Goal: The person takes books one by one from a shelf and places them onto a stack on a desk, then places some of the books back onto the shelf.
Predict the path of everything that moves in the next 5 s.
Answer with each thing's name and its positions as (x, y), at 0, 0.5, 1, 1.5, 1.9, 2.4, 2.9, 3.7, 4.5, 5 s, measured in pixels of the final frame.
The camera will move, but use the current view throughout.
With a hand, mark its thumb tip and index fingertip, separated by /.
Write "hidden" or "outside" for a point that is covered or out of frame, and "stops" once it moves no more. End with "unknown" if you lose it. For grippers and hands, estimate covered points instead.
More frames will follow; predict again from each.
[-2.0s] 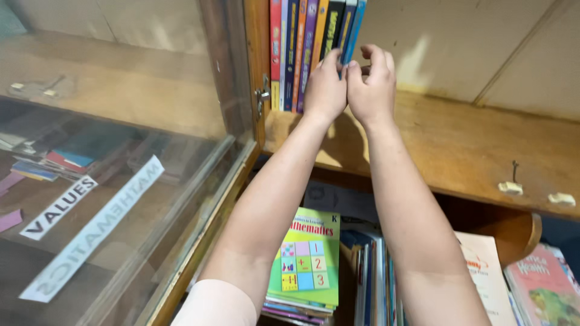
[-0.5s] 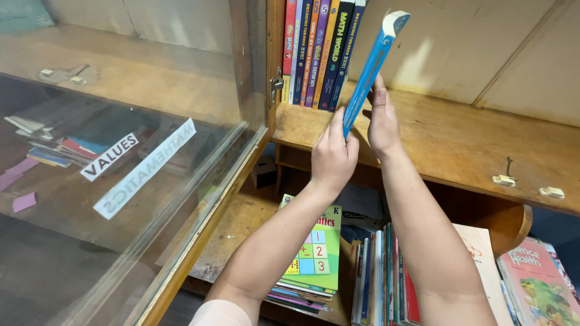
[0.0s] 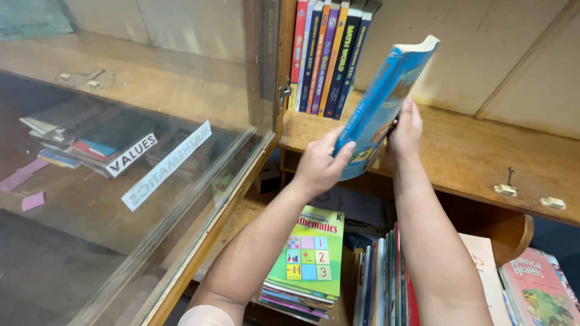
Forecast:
blue Mathematics for a Changing World book: (385, 107) (415, 100) (417, 106) (357, 180) (329, 239) (320, 251) (317, 256) (319, 249) (316, 243) (315, 249)
left hand: (353, 150)/(354, 132) (351, 108)/(354, 104) (353, 116)/(357, 112) (309, 192)/(311, 192) (288, 248)/(290, 250) (287, 257)/(286, 264) (284, 262)/(278, 250) (287, 250)/(283, 238) (288, 245)/(284, 231) (345, 171)/(349, 162)
right hand: (412, 97)/(401, 89) (473, 119)/(461, 117) (478, 126)/(466, 123) (404, 195)/(400, 195) (364, 255)/(359, 255) (355, 264)/(348, 271) (350, 266)/(347, 262) (349, 269)/(354, 258) (343, 264)/(351, 253) (350, 175)/(352, 162)

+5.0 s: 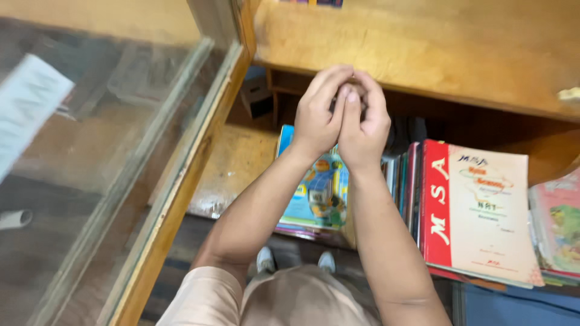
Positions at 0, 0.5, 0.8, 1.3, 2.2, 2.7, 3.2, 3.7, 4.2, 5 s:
teal Breaking Through Science 2 book: hidden outside outside outside outside outside outside outside outside (408, 31)
left hand: (348, 93)/(354, 77) (349, 1)/outside outside (331, 19)/(334, 5) (355, 60)/(341, 16) (352, 61)/(330, 24) outside outside (331, 1)/outside (307, 67)/(312, 52)
right hand: (355, 98)/(358, 76) outside outside outside outside outside outside outside (464, 16)/(449, 16) (448, 87)/(444, 76)

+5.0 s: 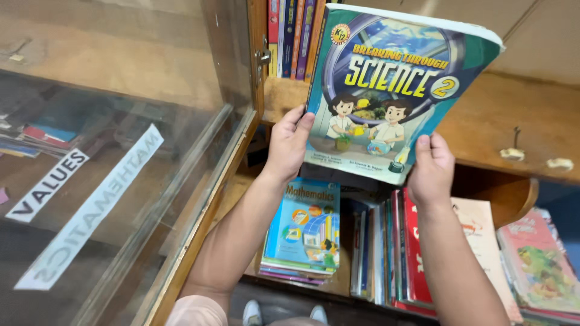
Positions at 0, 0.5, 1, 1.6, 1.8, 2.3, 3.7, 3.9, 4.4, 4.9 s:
teal Breaking Through Science 2 book: (391, 95) (326, 211) (312, 223) (313, 217) (315, 208) (311, 207) (312, 219) stops
left hand: (310, 118)/(313, 106) (274, 227)/(277, 221) (273, 238)/(275, 235) (282, 227)/(277, 230) (282, 215)/(276, 213) (277, 220)/(271, 213) (349, 69)/(335, 34) (340, 70)/(319, 37) (331, 79)/(313, 43) (340, 74)/(321, 36)
right hand: (426, 138)/(422, 129) (366, 240)/(365, 233) (349, 249)/(344, 246) (342, 243)/(339, 243) (344, 233)/(342, 234) (339, 239)/(346, 226) (374, 4)/outside outside outside outside

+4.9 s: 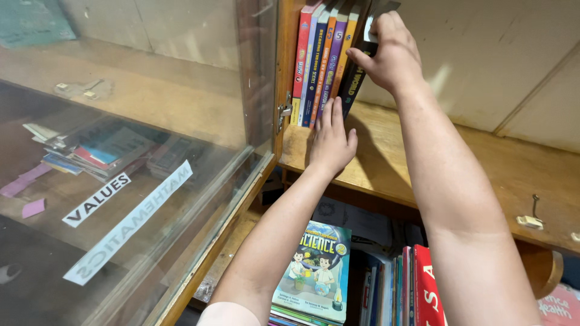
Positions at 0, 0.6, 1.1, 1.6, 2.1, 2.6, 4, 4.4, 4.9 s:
black Math World 3 book: (356, 72) (366, 99) (386, 128) (397, 133) (430, 133) (421, 132) (346, 245) (329, 270) (320, 280)
left hand: (354, 133)/(339, 101) (357, 151)/(344, 122) (355, 184)/(348, 156) (355, 176)/(352, 149) (369, 142)/(377, 119) (363, 135)/(371, 125) (290, 254)/(289, 235) (280, 277)/(279, 262) (284, 278)/(277, 271)
right hand: (346, 53)/(373, 37) (374, 66)/(387, 69) (457, 71)/(434, 26) (460, 106)/(421, 112) (503, 127)/(473, 129) (449, 160)/(444, 149) (378, 288)/(378, 274) (354, 302)/(350, 297) (345, 304)/(348, 308)

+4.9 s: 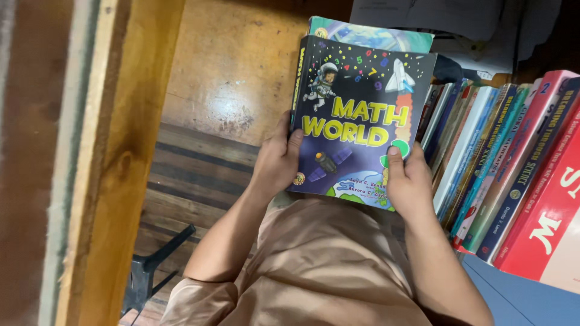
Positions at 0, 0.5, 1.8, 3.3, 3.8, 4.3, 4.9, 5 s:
black Math World 3 book: (358, 122) (365, 94) (357, 151) stops
left hand: (302, 133)/(292, 115) (310, 112)/(293, 89) unknown
right hand: (394, 153)/(397, 153) (394, 134)/(404, 127) unknown

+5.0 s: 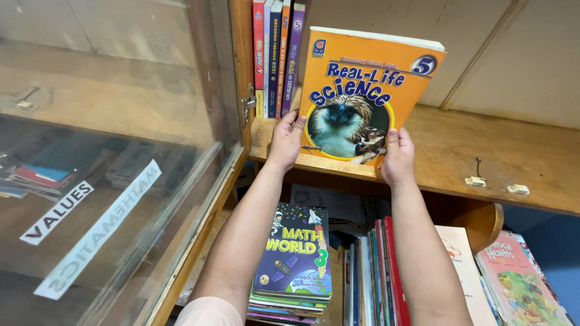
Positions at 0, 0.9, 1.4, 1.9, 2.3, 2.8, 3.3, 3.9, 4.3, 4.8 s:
orange Real-Life Science 5 book: (366, 98) (346, 195) (310, 255) (301, 263) (305, 243) (303, 245) (293, 250) stops
left hand: (308, 115)/(312, 104) (279, 225)/(284, 217) (265, 284)/(270, 280) (266, 285)/(260, 288) (271, 255)/(266, 258) (269, 256)/(262, 251) (304, 200)/(303, 195) (320, 118)/(319, 115) (307, 124)/(307, 121) (301, 133)/(299, 124)
right hand: (395, 127)/(391, 118) (392, 233)/(387, 223) (352, 282)/(347, 279) (331, 281)/(328, 278) (332, 261)/(334, 261) (329, 262)/(333, 255) (302, 222)/(307, 210) (303, 65)/(319, 32) (275, 44)/(288, 4) (283, 45)/(303, 26)

